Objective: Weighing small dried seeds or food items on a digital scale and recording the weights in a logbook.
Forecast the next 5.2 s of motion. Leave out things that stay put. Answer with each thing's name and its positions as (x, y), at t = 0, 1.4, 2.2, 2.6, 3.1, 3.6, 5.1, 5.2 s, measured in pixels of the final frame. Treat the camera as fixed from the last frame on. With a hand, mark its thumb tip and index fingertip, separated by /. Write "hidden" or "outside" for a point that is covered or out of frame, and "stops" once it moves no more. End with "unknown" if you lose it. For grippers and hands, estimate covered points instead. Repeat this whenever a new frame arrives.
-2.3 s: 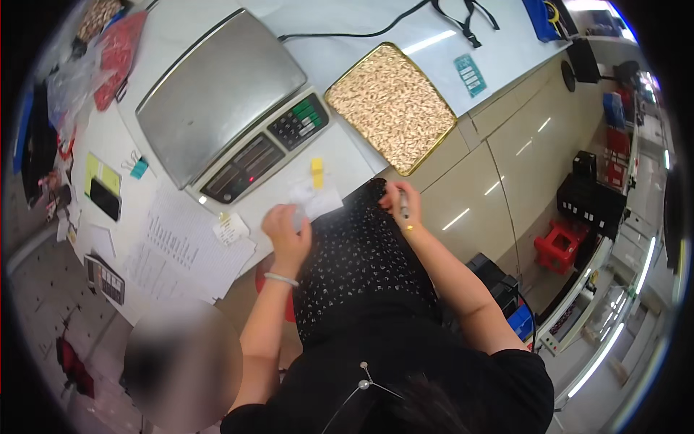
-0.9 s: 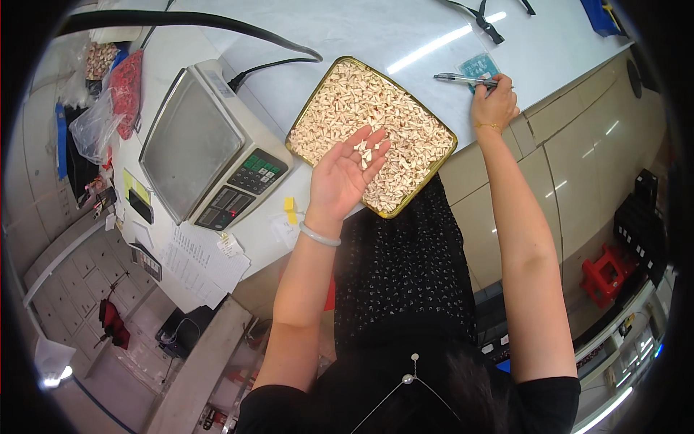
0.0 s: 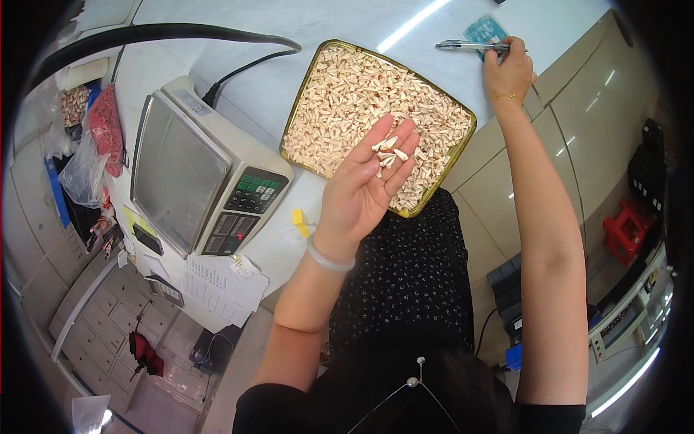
small handful of pale seeds: (389, 153) (392, 158) hidden hidden (361, 155) hidden (170, 197) (170, 197)
left hand: (373, 158)/(387, 120) (383, 158)/(395, 123) (378, 158)/(372, 147) (382, 146)/(376, 142) (358, 143)/(360, 155) (159, 229)/(162, 226) (304, 219)/(272, 207) (301, 211)/(275, 200)

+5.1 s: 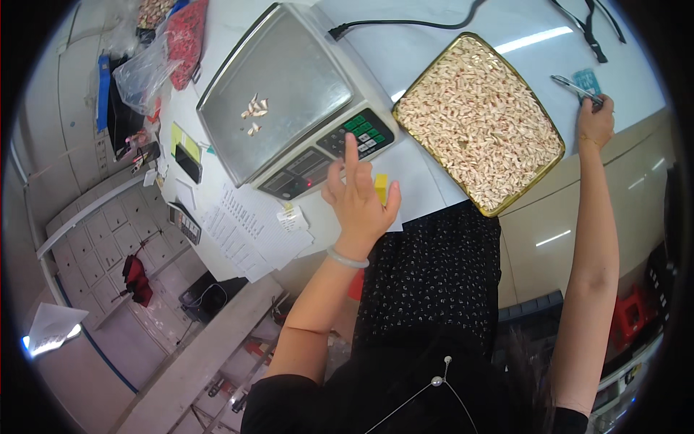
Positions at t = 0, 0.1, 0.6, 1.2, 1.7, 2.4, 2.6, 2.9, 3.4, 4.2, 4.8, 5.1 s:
small handful of pale seeds: hidden hidden hidden (477, 131) (498, 152) (497, 156) (473, 151) hidden hidden hidden hidden (488, 128)
left hand: (389, 185)/(364, 161) (389, 176)/(369, 155) (470, 125)/(471, 102) (461, 105)/(488, 113) (491, 133)/(521, 126) (497, 169)/(521, 134) (472, 147)/(494, 128) (464, 123)/(471, 128) (479, 127)/(482, 122) (476, 117)/(481, 116) (484, 130)/(487, 119) (490, 137)/(491, 126)

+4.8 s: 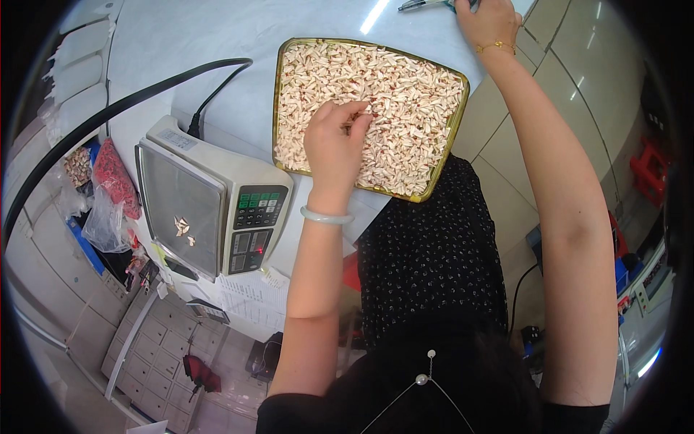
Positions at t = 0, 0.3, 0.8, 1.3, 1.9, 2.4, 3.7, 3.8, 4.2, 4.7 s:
clear pen with black grip: (438, 2) (439, 2) (428, 4) (421, 4) (421, 6) (454, 0) outside outside stops
small handful of pale seeds: hidden (355, 128) hidden hidden (353, 125) (299, 171) hidden hidden hidden hidden
left hand: (365, 121)/(361, 109) (362, 135)/(358, 122) (340, 126)/(355, 127) (381, 124)/(371, 118) (344, 123)/(353, 133) (291, 167)/(299, 178) (254, 297)/(237, 267) (291, 283)/(277, 253) (325, 262)/(310, 243) (335, 242)/(313, 233)

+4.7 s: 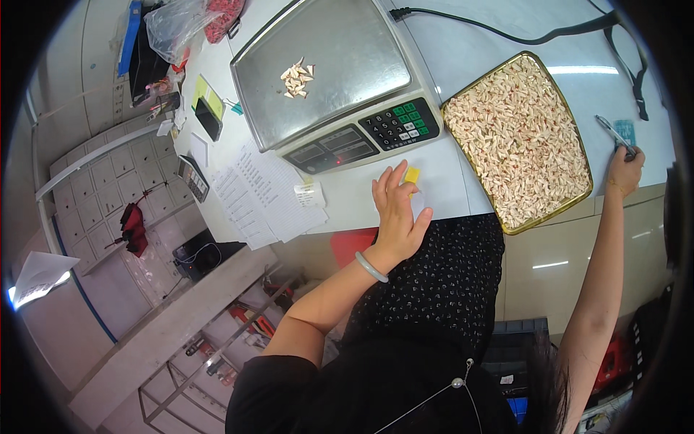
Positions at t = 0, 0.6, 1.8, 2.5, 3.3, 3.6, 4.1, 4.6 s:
small handful of pale seeds: hidden hidden (531, 171) (528, 167) (544, 181) (538, 185) hidden hidden
left hand: (430, 211)/(416, 187) (441, 192)/(415, 164) (533, 169)/(541, 167) (513, 134)/(547, 141) (540, 193)/(559, 159) (537, 183)/(554, 160) (504, 155)/(505, 163) (523, 153)/(520, 150)

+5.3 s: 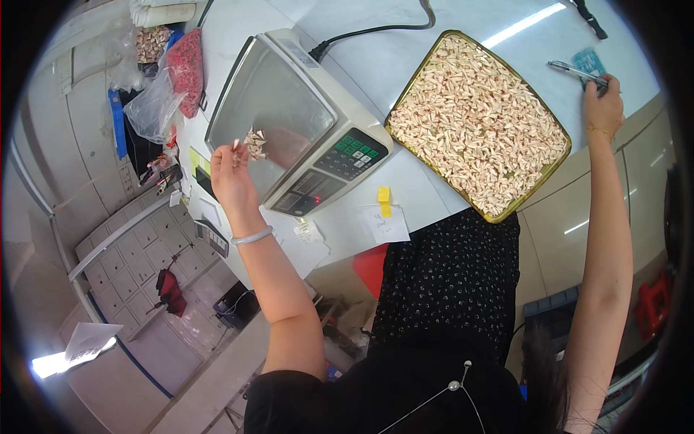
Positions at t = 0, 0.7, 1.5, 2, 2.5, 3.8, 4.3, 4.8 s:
gold metal tray: (478, 125) (478, 125) (489, 129) (414, 199) (313, 206) (257, 203) (262, 236) (434, 245)
clear pen with black grip: (578, 74) (585, 73) (565, 130) (547, 219) (391, 217) (233, 124) (253, 201) (555, 296)
large pile of pale seeds: (478, 125) (478, 125) (490, 128) (418, 194) (322, 200) (257, 125) stops
left hand: (221, 149)/(229, 141) (457, 211)/(449, 184) (456, 169)/(446, 169) (360, 244)/(354, 244) (271, 228)/(271, 229) (212, 218)/(222, 204) (214, 245)/(228, 222) (365, 285)/(359, 233)
right hand: (591, 80)/(602, 77) (595, 77)/(607, 83) (560, 123)/(566, 127) (532, 195)/(544, 195) (376, 206)/(387, 196) (235, 156)/(255, 146) (254, 216)/(261, 199) (532, 271)/(551, 262)

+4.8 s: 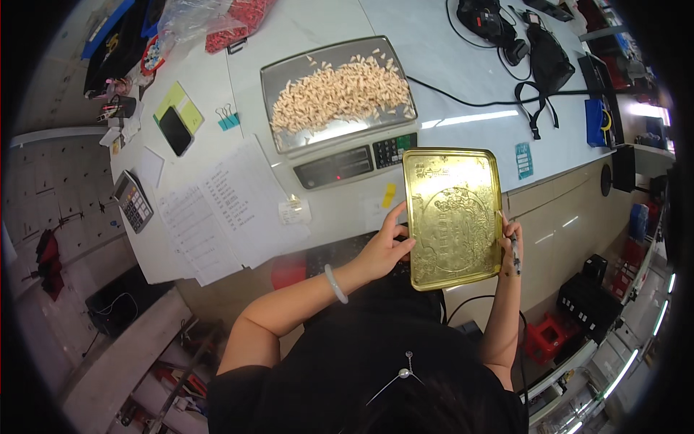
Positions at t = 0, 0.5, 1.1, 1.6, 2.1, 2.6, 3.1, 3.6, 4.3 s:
gold metal tray: (453, 218) (452, 227) (471, 203) (471, 168) (469, 174) stops
clear pen with black grip: (514, 250) (502, 272) (511, 239) (493, 209) (431, 233) (437, 235) (415, 217) (412, 215) (425, 211)
left hand: (411, 241)/(403, 205) (479, 244)/(483, 229) (427, 178)/(422, 178) (328, 129)/(324, 117) (363, 232)/(366, 220) (355, 212)/(354, 210) (364, 225)/(372, 217) (368, 237)/(382, 225) (366, 235)/(382, 225)
right hand: (499, 239)/(509, 233) (494, 254)/(507, 251) (503, 232)/(512, 231) (487, 206)/(494, 210) (426, 208)/(428, 208) (436, 208)/(423, 206) (397, 203)/(400, 204) (386, 207)/(394, 215) (401, 202)/(408, 211)

